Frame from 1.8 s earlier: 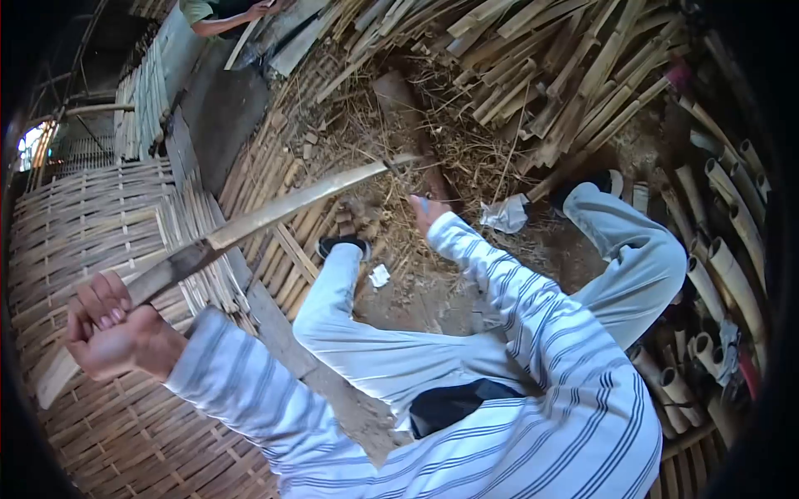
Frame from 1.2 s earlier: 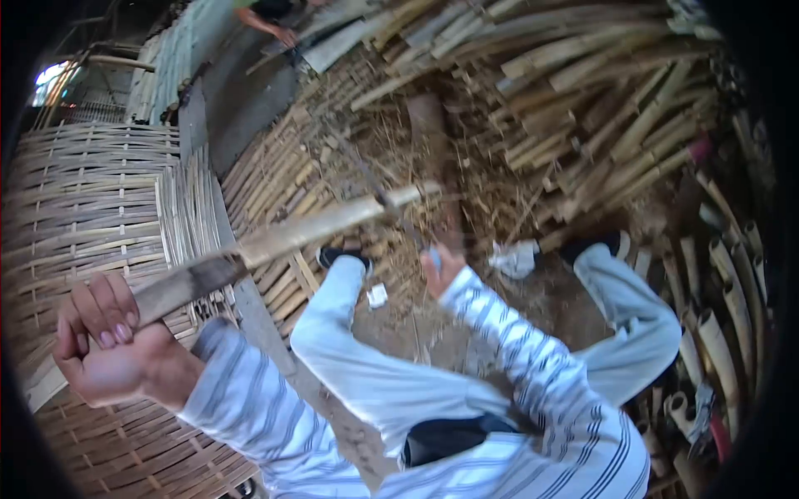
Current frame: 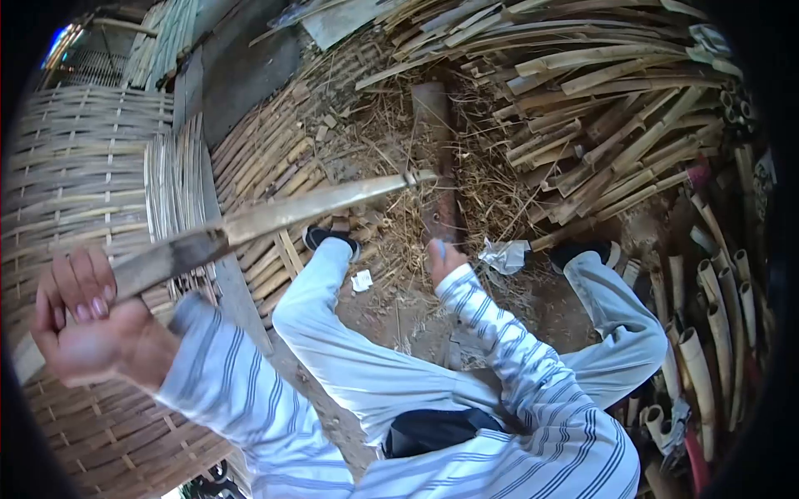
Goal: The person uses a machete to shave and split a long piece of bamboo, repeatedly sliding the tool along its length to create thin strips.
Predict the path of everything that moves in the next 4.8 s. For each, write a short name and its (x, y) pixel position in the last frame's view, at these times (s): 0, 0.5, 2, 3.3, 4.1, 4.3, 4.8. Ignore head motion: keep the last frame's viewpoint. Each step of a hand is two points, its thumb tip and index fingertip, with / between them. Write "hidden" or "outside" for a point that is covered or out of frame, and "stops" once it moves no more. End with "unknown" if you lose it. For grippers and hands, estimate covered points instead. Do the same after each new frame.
long split bamboo slat: (243, 228) (243, 230) (259, 219) (254, 190) (267, 239) (285, 220) (295, 191)
machete with blue handle: (417, 197) (421, 195) (358, 177) (464, 128) (495, 206) (490, 203) (447, 234)
left hand: (45, 294)/(63, 319) (44, 298)/(64, 334) (42, 277)/(60, 312) unknown
right hand: (434, 243)/(438, 250) (437, 236)/(441, 246) (408, 243)/(414, 249) (480, 214)/(495, 197) (487, 256)/(489, 264) (482, 259)/(489, 263) (450, 257)/(452, 269)

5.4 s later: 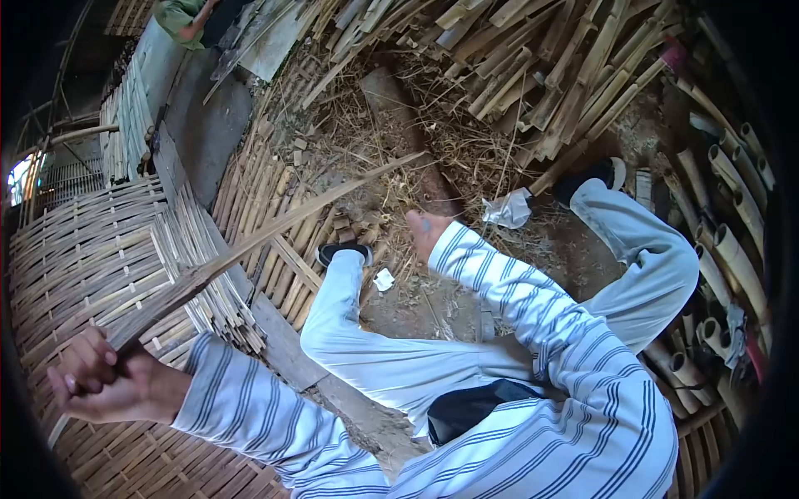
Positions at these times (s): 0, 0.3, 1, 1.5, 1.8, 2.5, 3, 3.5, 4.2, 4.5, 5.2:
long split bamboo slat: (231, 257) (235, 254) (247, 259) (244, 261) (248, 252) (252, 254) (251, 250) (249, 250) (256, 248) (253, 241) (249, 245)
machete with blue handle: (390, 187) (376, 190) (378, 178) (346, 177) (395, 172) (413, 157) (281, 207) (381, 178) (413, 161) (406, 166) (415, 173)
left hand: (56, 363)/(91, 397) (56, 364)/(93, 398) (81, 392)/(106, 408) (79, 397)/(104, 409) (78, 391)/(103, 404) (83, 364)/(103, 383) (78, 363)/(100, 382) (75, 362)/(98, 384) (74, 381)/(99, 396) (70, 355)/(93, 376) (77, 347)/(96, 370)
right hand: (415, 211)/(424, 227) (405, 213)/(410, 226) (409, 206)/(419, 211) (390, 209)/(405, 219) (416, 202)/(422, 208) (426, 183)/(432, 198) (354, 237)/(368, 242) (408, 198)/(418, 212) (424, 183)/(433, 200) (429, 188)/(437, 202) (433, 194)/(440, 206)

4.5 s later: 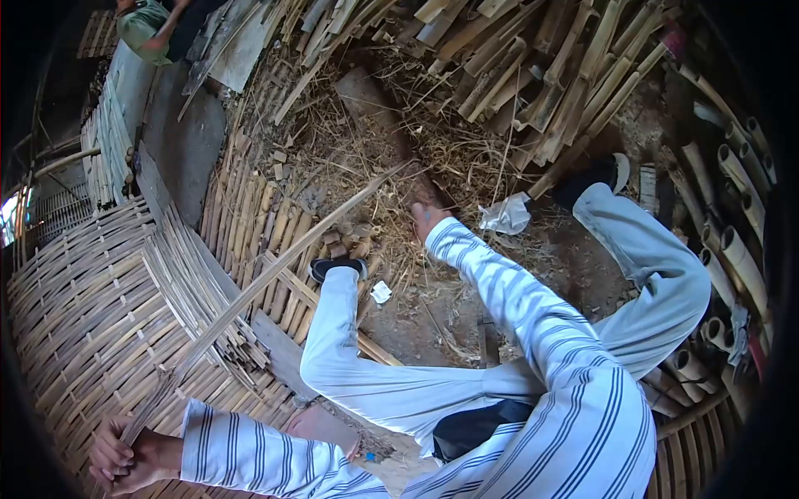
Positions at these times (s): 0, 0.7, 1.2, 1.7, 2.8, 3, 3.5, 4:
long split bamboo slat: (235, 309) (233, 305) (230, 337) (232, 380) (260, 298) (258, 303) (219, 348) (228, 400)
machete with blue handle: (393, 183) (404, 188) (392, 183) (335, 227) (386, 186) (408, 164) (440, 181) (428, 181)
left hand: (97, 464)/(120, 474) (97, 447)/(119, 460) outside outside (128, 494)/(134, 493) (129, 495)/(136, 488) (133, 481)/(130, 471) outside
right hand: (420, 207)/(430, 219) (425, 211)/(434, 220) (419, 205)/(429, 211) (397, 255)/(414, 250) (414, 207)/(426, 212) (427, 190)/(439, 198) (461, 203)/(474, 208) (459, 221)/(472, 235)

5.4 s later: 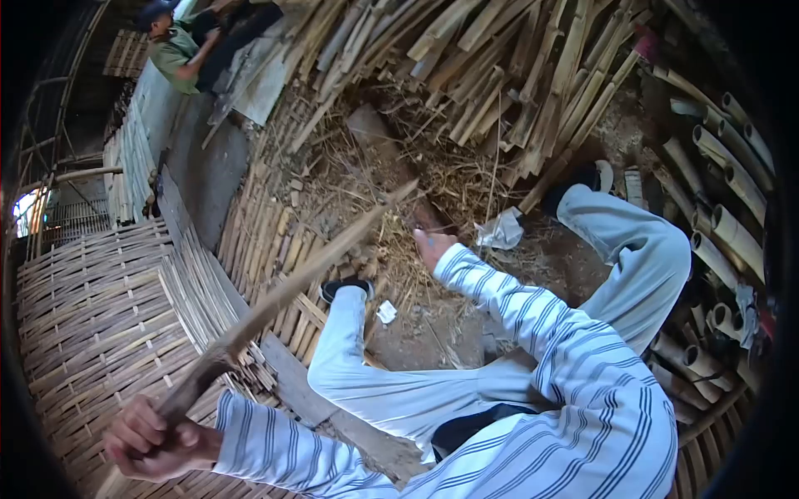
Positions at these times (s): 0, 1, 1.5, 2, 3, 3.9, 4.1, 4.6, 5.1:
long split bamboo slat: (256, 319) (255, 299) (260, 295) (263, 303) (264, 293) (258, 303) (259, 306) (235, 304) (168, 328)
machete with blue handle: (397, 207) (403, 177) (403, 180) (424, 188) (368, 205) (407, 174) (396, 190) (431, 194) (437, 180)
left hand: (107, 441)/(139, 454) (96, 410)/(118, 425) (92, 430)/(107, 421) (107, 416)/(91, 421) (103, 405)/(125, 421) (110, 405)/(128, 419) (112, 409)/(133, 424) (94, 388)/(116, 405) (72, 363)/(99, 380)
right hand: (413, 235)/(422, 245) (418, 196)/(430, 210) (420, 198)/(431, 212) (439, 205)/(452, 216) (410, 242)/(420, 234) (424, 198)/(438, 207) (425, 214)/(438, 218) (445, 207)/(457, 217) (486, 230)/(511, 240)

